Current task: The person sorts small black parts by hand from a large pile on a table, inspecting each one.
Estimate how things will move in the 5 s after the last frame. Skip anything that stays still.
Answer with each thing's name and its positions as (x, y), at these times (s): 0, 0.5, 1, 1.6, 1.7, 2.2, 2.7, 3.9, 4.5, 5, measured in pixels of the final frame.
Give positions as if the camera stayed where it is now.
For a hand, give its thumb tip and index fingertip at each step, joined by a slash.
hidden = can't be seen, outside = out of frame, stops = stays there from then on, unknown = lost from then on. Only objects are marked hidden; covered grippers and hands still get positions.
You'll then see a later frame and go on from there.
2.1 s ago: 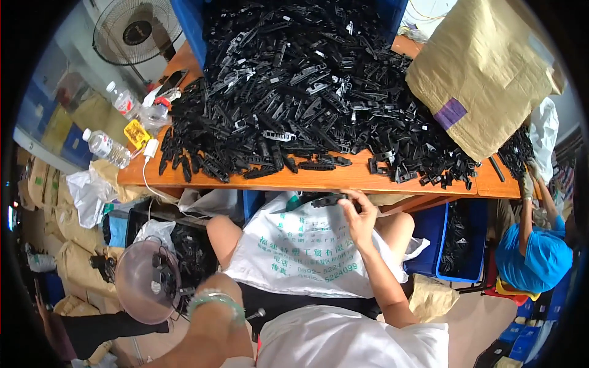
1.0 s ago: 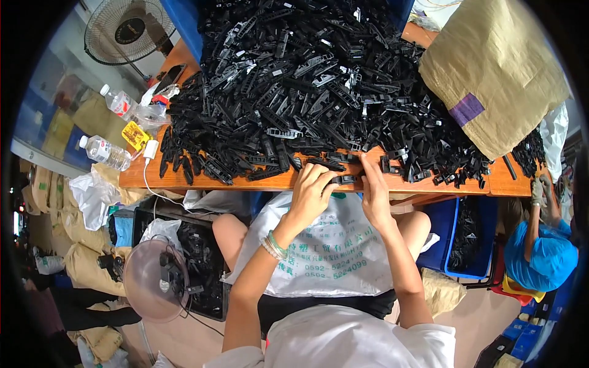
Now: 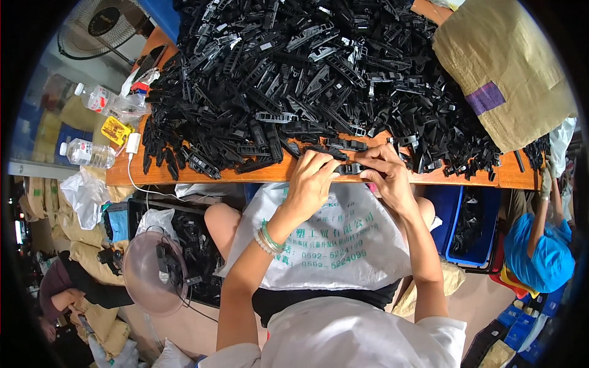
long black plastic part: (346, 169) (342, 195) hidden hidden hidden hidden hidden hidden hidden hidden
long black plastic part: (327, 152) (327, 152) (327, 152) (317, 149) (319, 158) (344, 169) (347, 169) hidden hidden hidden
small black plastic clip: hidden (394, 149) (395, 151) (388, 156) (382, 162) (370, 161) (368, 171) hidden hidden hidden
long black plastic part: (348, 144) (348, 144) (348, 144) (348, 144) (348, 144) (348, 144) (348, 144) (341, 163) (345, 166) hidden
small black plastic clip: hidden hidden hidden hidden hidden hidden hidden (373, 158) (359, 162) hidden
left hand: (336, 176)/(339, 163) (355, 211)/(340, 175) outside (349, 169)/(342, 151) (353, 179)/(344, 162) (334, 179)/(335, 168) (331, 173)/(335, 165) (338, 176)/(335, 164) (331, 172)/(333, 162) (333, 138)/(336, 124)
right hand: (360, 177)/(358, 160) (361, 198)/(363, 185) (389, 146)/(396, 142) (385, 157)/(391, 151) (378, 164)/(386, 158) (372, 163)/(371, 148) (366, 176)/(365, 161) (366, 160)/(371, 149) (364, 171)/(361, 158) (400, 179)/(404, 171)

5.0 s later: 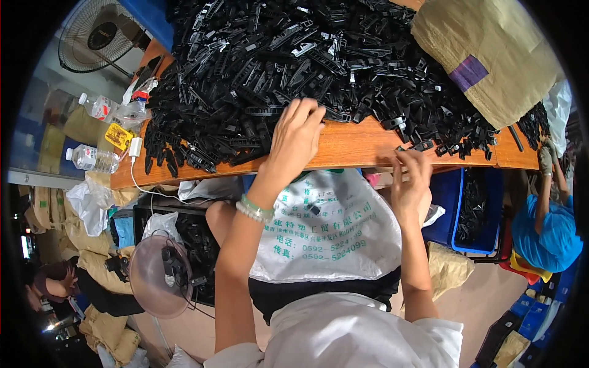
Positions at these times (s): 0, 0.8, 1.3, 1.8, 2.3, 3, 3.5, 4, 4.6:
small black plastic clip: (401, 152) (370, 141) (343, 155) hidden hidden hidden hidden hidden hidden
long black plastic part: hidden (331, 116) (331, 116) (332, 114) (334, 112) (345, 153) (337, 175) hidden hidden
small black plastic clip: (422, 146) (422, 146) (422, 146) (415, 151) (394, 148) (361, 151) hidden hidden hidden
left hand: (321, 127)/(322, 113) (337, 157)/(332, 145) (336, 166)/(332, 151) (333, 127)/(343, 115) (338, 136)/(348, 128) (333, 158)/(333, 147) (334, 162)/(326, 139) (292, 120)/(295, 109) (327, 157)/(327, 146)
right hand: (392, 163)/(395, 155) (370, 146)/(367, 134) (349, 163)/(344, 150) (426, 159)/(426, 148) (394, 161)/(397, 158) (365, 154)/(360, 143) (360, 178)/(351, 167) (394, 131)/(396, 115) (379, 138)/(381, 123)

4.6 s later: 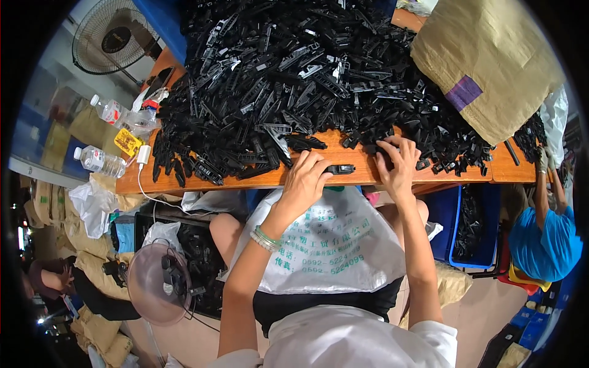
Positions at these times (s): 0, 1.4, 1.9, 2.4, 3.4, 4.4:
long black plastic part: hidden hidden (283, 161) (328, 178) (317, 171) hidden
small black plastic clip: hidden hidden (342, 150) (346, 167) (331, 170) hidden
small black plastic clip: hidden hidden hidden (352, 142) (352, 142) (355, 168)
left hand: (328, 175)/(328, 165) (300, 186)/(295, 169) (283, 169)/(289, 153) (329, 185)/(328, 169) (315, 177)/(316, 165) (323, 169)/(326, 160)
right hand: (378, 158)/(380, 143) (360, 166)/(357, 159) (350, 159)/(349, 153) (342, 171)/(346, 157) (335, 178)/(332, 164) (351, 168)/(355, 155)

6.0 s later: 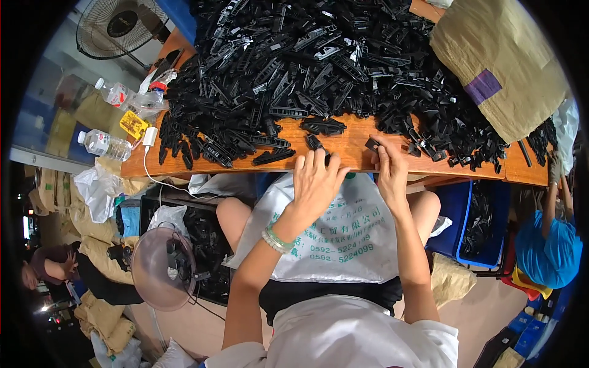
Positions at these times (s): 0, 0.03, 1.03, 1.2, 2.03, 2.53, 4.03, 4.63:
long black plastic part: (318, 148) (318, 148) (336, 153) (333, 154) hidden hidden hidden hidden
small black plastic clip: (374, 144) (373, 143) (352, 153) (344, 154) hidden hidden hidden hidden
long black plastic part: (322, 129) (322, 129) (322, 129) (322, 129) (342, 137) (348, 152) hidden hidden
small black plastic clip: hidden hidden hidden hidden (380, 151) (369, 153) hidden hidden
long black plastic part: (325, 122) (325, 122) (325, 122) (325, 122) (325, 122) (325, 122) (340, 143) (347, 162)
small black plastic clip: hidden hidden hidden hidden hidden hidden (390, 137) (368, 157)
left hand: (343, 168)/(335, 155) (341, 169)/(334, 158) (323, 160)/(322, 153) (326, 162)/(326, 154) (327, 135)/(331, 130) (337, 159)/(336, 149) (335, 154)/(332, 141) (336, 161)/(335, 151)
right hand: (379, 148)/(375, 136) (377, 149)/(374, 137) (357, 162)/(354, 147) (350, 162)/(345, 146) (380, 158)/(386, 147) (372, 162)/(372, 147) (386, 140)/(386, 131) (374, 166)/(375, 151)

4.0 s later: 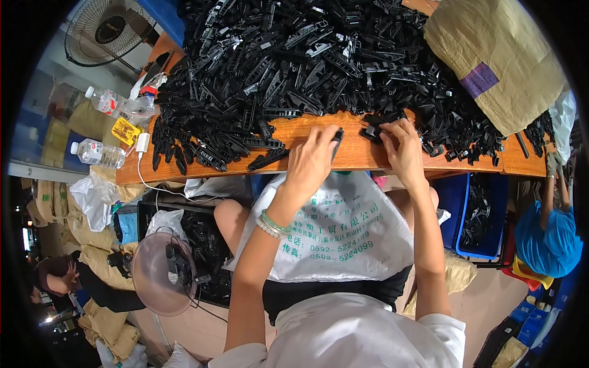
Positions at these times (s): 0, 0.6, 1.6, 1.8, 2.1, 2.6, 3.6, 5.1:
long black plastic part: (336, 143) (343, 161) hidden hidden hidden hidden hidden hidden
small black plastic clip: (387, 134) (364, 155) hidden hidden hidden hidden hidden hidden
long black plastic part: (268, 159) (268, 159) (274, 154) (305, 160) (305, 159) (333, 153) (332, 187) hidden
small black plastic clip: (370, 135) (370, 135) (369, 133) (364, 134) (367, 135) (350, 149) hidden hidden
left hand: (331, 153)/(328, 140) (332, 160)/(331, 150) (277, 161)/(272, 156) (304, 166)/(301, 159) (318, 174)/(322, 158) (325, 159)/(325, 146) (319, 166)/(314, 153) (319, 161)/(318, 151)
right hand: (382, 137)/(382, 128) (371, 164)/(372, 149) (370, 144)/(371, 134) (365, 138)/(367, 128) (359, 139)/(362, 126) (355, 157)/(353, 144) (351, 174)/(346, 166) (347, 156)/(345, 144)

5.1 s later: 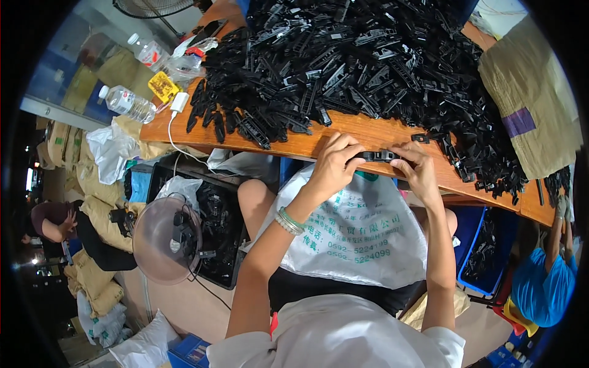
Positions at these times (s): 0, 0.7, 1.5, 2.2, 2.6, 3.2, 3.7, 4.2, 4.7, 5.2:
small black plastic clip: (421, 138) (416, 141) (384, 154) hidden hidden hidden hidden hidden hidden hidden
long black plastic part: hidden hidden (352, 127) (350, 129) (353, 138) (353, 141) (356, 147) (359, 153) (366, 161) (360, 164)
small black plastic clip: hidden hidden hidden hidden hidden hidden (435, 158) (391, 161) (382, 165) (370, 167)
left hand: (362, 161)/(364, 152) (330, 130)/(337, 113) (359, 155)/(359, 144) (348, 145)/(344, 130) (345, 145)/(344, 137) (347, 148)/(347, 135) (347, 151)/(348, 140) (349, 154)/(348, 145) (355, 164)/(357, 153) (357, 169)/(360, 154)
right hand: (390, 163)/(389, 151) (421, 147)/(423, 133) (388, 163)/(391, 151) (431, 158)/(435, 151) (415, 154)/(423, 140) (431, 151)/(434, 145) (432, 152)/(437, 149) (391, 168)/(396, 156) (385, 175)/(389, 160) (375, 176)/(376, 162)

